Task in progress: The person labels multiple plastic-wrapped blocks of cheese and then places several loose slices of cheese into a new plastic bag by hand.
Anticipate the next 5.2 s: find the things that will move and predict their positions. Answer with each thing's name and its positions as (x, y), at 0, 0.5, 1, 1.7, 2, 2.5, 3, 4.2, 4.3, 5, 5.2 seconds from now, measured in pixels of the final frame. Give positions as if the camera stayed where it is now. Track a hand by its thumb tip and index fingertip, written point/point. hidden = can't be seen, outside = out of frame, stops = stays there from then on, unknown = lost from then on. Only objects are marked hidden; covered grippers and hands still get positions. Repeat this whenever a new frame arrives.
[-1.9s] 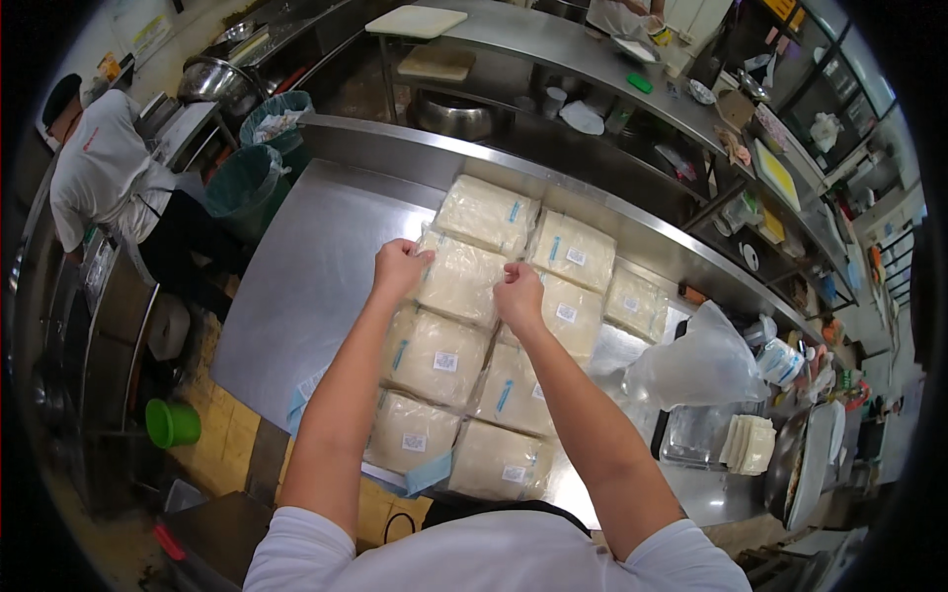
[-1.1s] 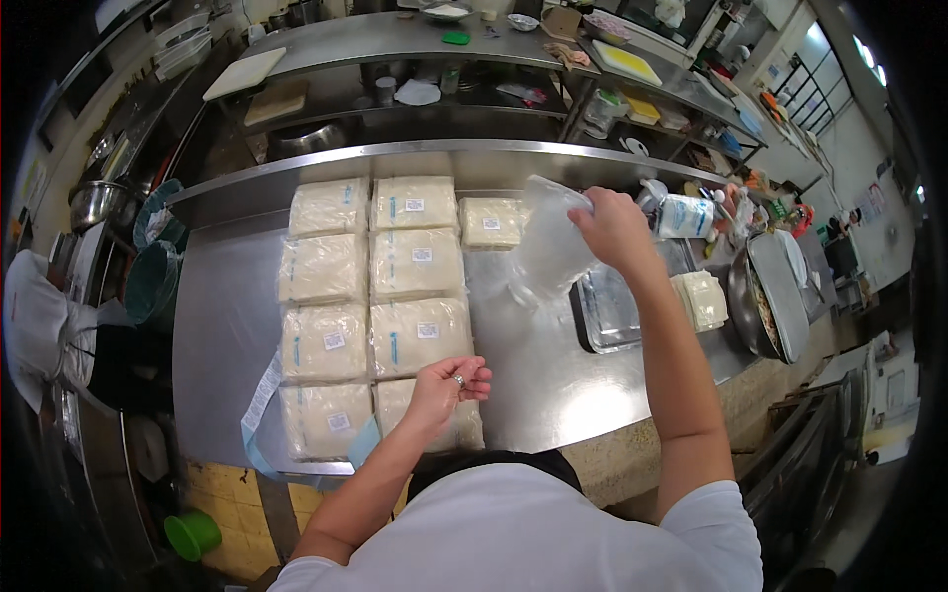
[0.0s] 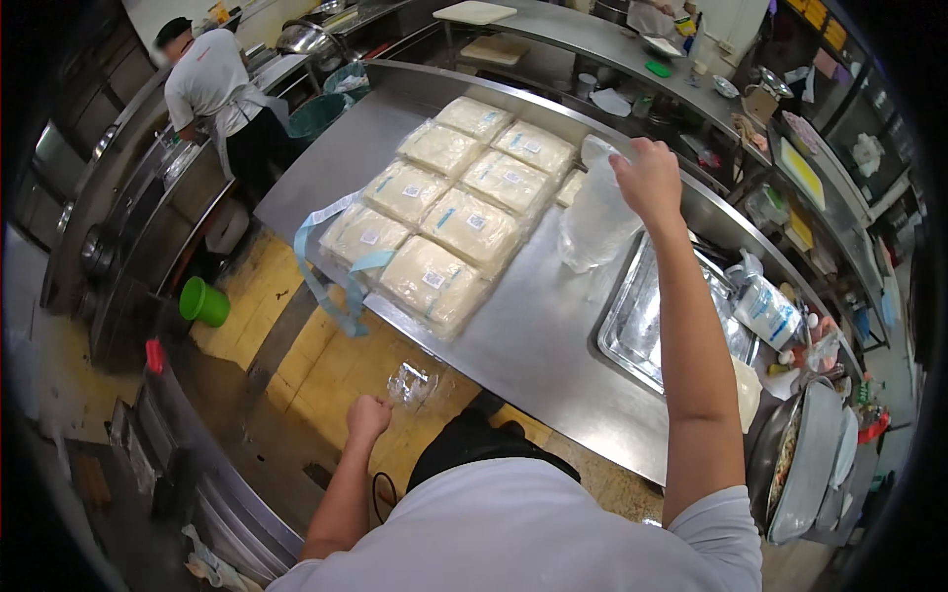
clear plastic bag: (600, 207) (601, 203) (716, 202) (629, 352) (622, 404) (583, 375) (531, 309) (554, 328) (556, 324) (542, 344) (564, 355)
stack of cheese slices: (747, 392) (747, 392) (747, 392) (747, 392) (730, 391) (730, 390) (771, 387) (568, 383) (570, 378) (544, 373) (578, 373)
left hand: (391, 401)/(383, 400) (555, 241)/(559, 251) (556, 228)/(564, 241) (635, 321)/(642, 301) (646, 388)/(640, 386) (609, 343)/(606, 349) (545, 266)/(540, 269) (525, 354)/(525, 347) (529, 352)/(527, 346) (603, 375)/(605, 364) (553, 385)/(548, 379)
right hand: (628, 148)/(638, 136) (639, 155)/(640, 156) (807, 221)/(796, 224) (729, 416)/(748, 396) (715, 417)/(730, 383) (720, 399)/(724, 377) (790, 395)/(778, 372) (573, 383)/(584, 367) (573, 376)/(586, 361) (554, 373)/(564, 352) (572, 378)/(581, 355)

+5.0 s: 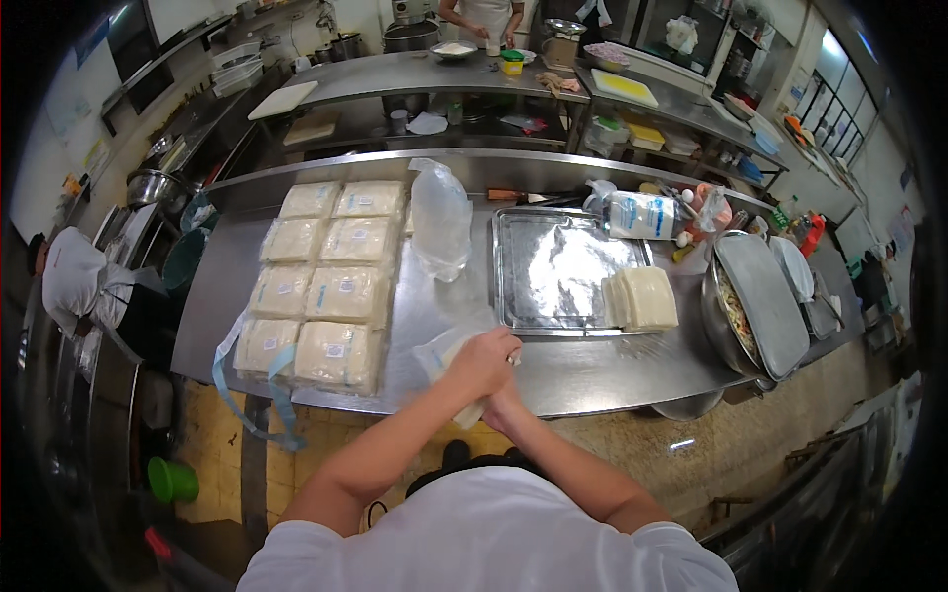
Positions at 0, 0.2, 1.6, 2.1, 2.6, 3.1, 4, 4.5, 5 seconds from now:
clear plastic bag: (452, 355) (479, 354) (453, 379) (482, 379) (498, 350) (452, 362) (461, 384) (453, 377) (386, 366)
stack of cheese slices: (467, 377) (498, 361) (457, 380) (475, 374) (495, 337) (453, 357) (461, 384) (454, 377) (390, 367)
left hand: (514, 350)/(511, 340) (478, 381)/(472, 379) (516, 372)/(518, 365) (446, 368)/(434, 363) (407, 375)/(418, 387) (445, 406)/(433, 383) (488, 429)/(477, 399) (482, 404)/(461, 371) (362, 335)/(394, 345)
right hand: (476, 373)/(475, 351) (496, 369)/(494, 346) (478, 380)/(468, 375) (486, 383)/(475, 371) (498, 374)/(499, 351) (481, 419)/(486, 390) (498, 380)/(497, 368) (471, 376)/(474, 376) (386, 306)/(391, 311)

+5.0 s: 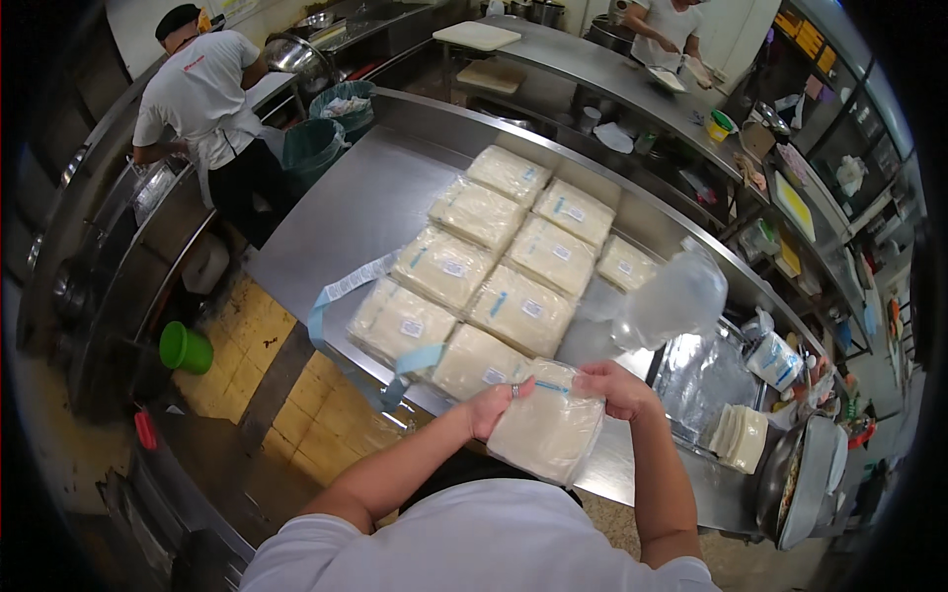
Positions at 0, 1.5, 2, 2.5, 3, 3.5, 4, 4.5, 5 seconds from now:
clear plastic bag: (548, 422) (458, 268) (447, 270) (441, 260) stops
stack of cheese slices: (548, 422) (458, 268) (447, 270) (441, 260) stops
clear plastic bag: (674, 296) (674, 296) (674, 296) (664, 296) (679, 290) (676, 286) (679, 428) (669, 424) (638, 451)
left hand: (529, 371)/(551, 391) (423, 257)/(416, 247) (406, 256)/(399, 245) (471, 281)/(471, 265) (544, 323)/(548, 314) (631, 292)/(632, 294) (636, 385)/(640, 395) (675, 417)/(685, 402) (659, 450)/(655, 447)
right hand: (581, 364)/(572, 362) (487, 273)/(512, 258) (479, 280)/(498, 259) (703, 271)/(719, 264) (739, 269)/(740, 273) (727, 274)/(726, 274) (734, 460)/(724, 459) (742, 433)/(760, 435) (735, 412)/(741, 411)

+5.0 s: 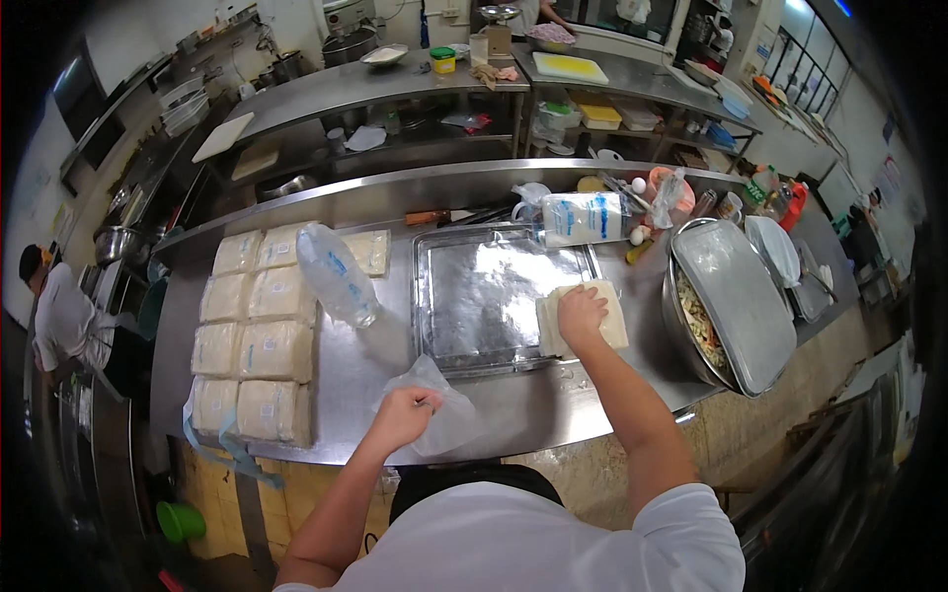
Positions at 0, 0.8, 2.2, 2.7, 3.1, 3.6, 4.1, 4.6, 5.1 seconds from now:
clear plastic bag: (432, 407) (437, 415) (414, 381) (405, 406) (402, 416) (415, 381) (406, 396) (398, 407) (380, 430)
stack of cheese slices: (591, 315) (592, 317) (450, 429) (426, 444) (412, 444) (435, 415) (419, 409) (404, 411) (379, 434)
left hand: (438, 398)/(439, 396) (432, 406)/(433, 402) (406, 413)/(414, 396) (376, 445)/(369, 444) (381, 442)/(374, 427) (424, 449)/(423, 437) (411, 465)/(406, 465) (415, 470)/(409, 469) (424, 417)/(423, 415)
right hand: (572, 298)/(584, 291) (566, 304)/(576, 285) (459, 429)/(443, 408) (431, 439)/(434, 417) (407, 454)/(420, 422) (435, 420)/(433, 399) (428, 412)/(426, 393) (414, 410)/(416, 395) (401, 416)/(397, 414)

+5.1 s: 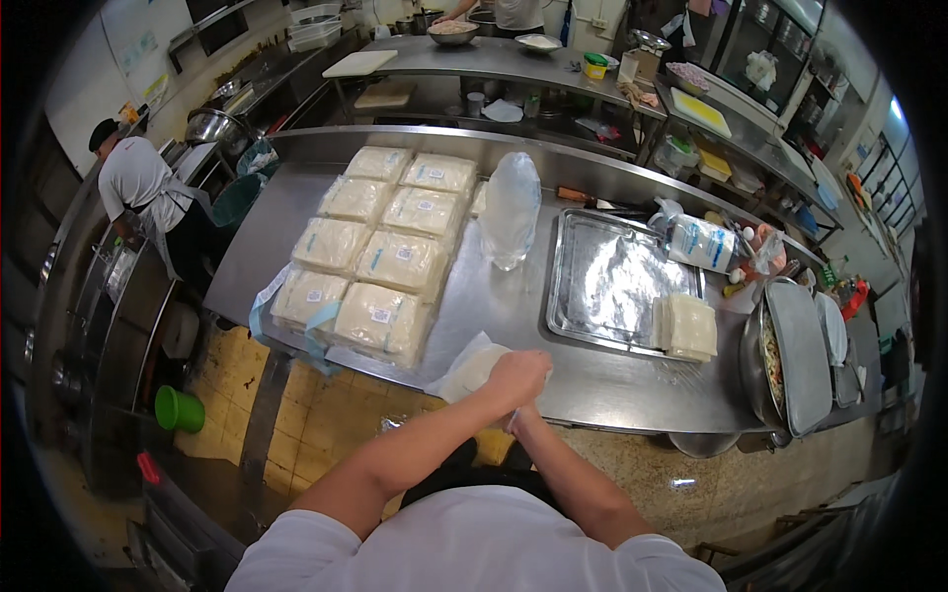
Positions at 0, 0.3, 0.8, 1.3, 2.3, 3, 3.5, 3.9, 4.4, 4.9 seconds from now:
clear plastic bag: (477, 373) (490, 360) (490, 365) (504, 376) (507, 349) (480, 360) (476, 348) (457, 348) (336, 305) (281, 263)
stack of cheese slices: (486, 373) (494, 360) (490, 363) (497, 367) (508, 345) (480, 355) (476, 348) (457, 348) (336, 305) (281, 263)
left hand: (543, 367)/(540, 365) (547, 388)/(550, 381) (505, 418)/(500, 417) (463, 365)/(452, 370) (482, 343)/(481, 339) (463, 401)/(470, 387) (491, 381)/(488, 345) (437, 326)/(457, 326) (324, 296)/(360, 296) (266, 264)/(278, 261)
right hand: (512, 362)/(505, 360) (511, 364)/(504, 363) (505, 357)/(501, 354) (515, 369)/(500, 362) (558, 357)/(562, 351) (530, 393)/(523, 380) (495, 358)/(497, 360) (468, 307)/(473, 303) (369, 263)/(384, 258) (309, 255)/(317, 251)

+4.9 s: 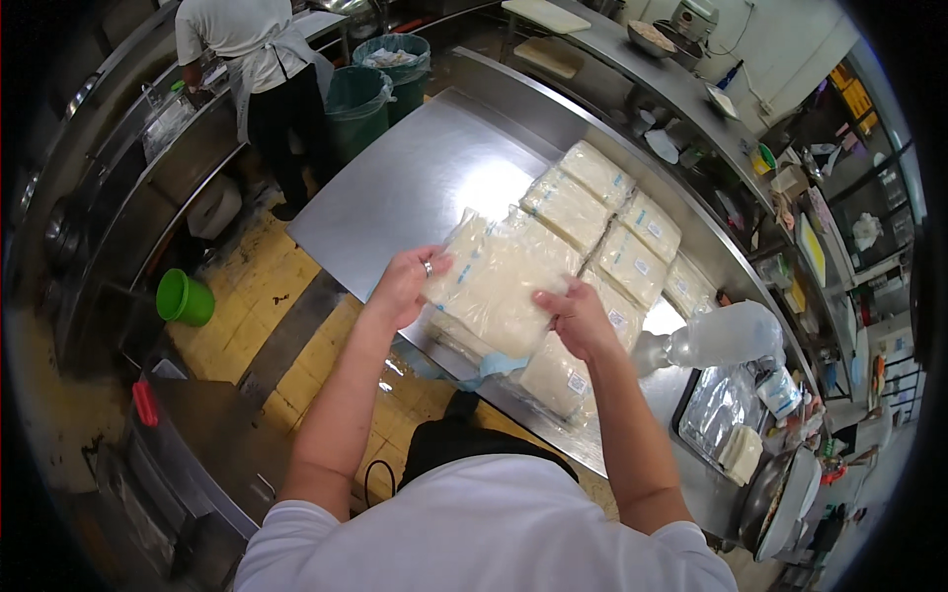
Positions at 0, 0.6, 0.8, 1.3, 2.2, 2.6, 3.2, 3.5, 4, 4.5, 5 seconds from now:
clear plastic bag: (501, 284) (497, 317) stops
stack of cheese slices: (501, 284) (497, 317) stops
clear plastic bag: hidden (729, 335) (729, 335) (729, 335) (740, 333) (782, 338) (687, 429) (702, 419) (678, 441) (661, 447) (652, 421)
stack of cheese slices: (744, 453) (744, 453) (744, 453) (744, 453) (744, 453) (744, 453) (744, 453) (744, 453) (742, 451) (743, 444) (766, 458)
left hand: (450, 254)/(459, 249) (457, 296)/(450, 287) (450, 299)/(442, 288) (507, 335)/(506, 302) (673, 320)/(669, 321) (674, 302)/(674, 308) (701, 414)/(695, 419) (711, 415)/(713, 413) (692, 424)/(698, 425) (691, 418)/(692, 417) (696, 394)/(697, 395)
right hand: (537, 287)/(535, 276) (531, 334)/(542, 321) (525, 339)/(534, 324) (580, 330)/(589, 316) (771, 310)/(769, 301) (822, 343)/(816, 342) (717, 461)/(717, 459) (730, 470)/(748, 450) (721, 470)/(734, 449) (745, 451)/(744, 439) (770, 474)/(771, 454)

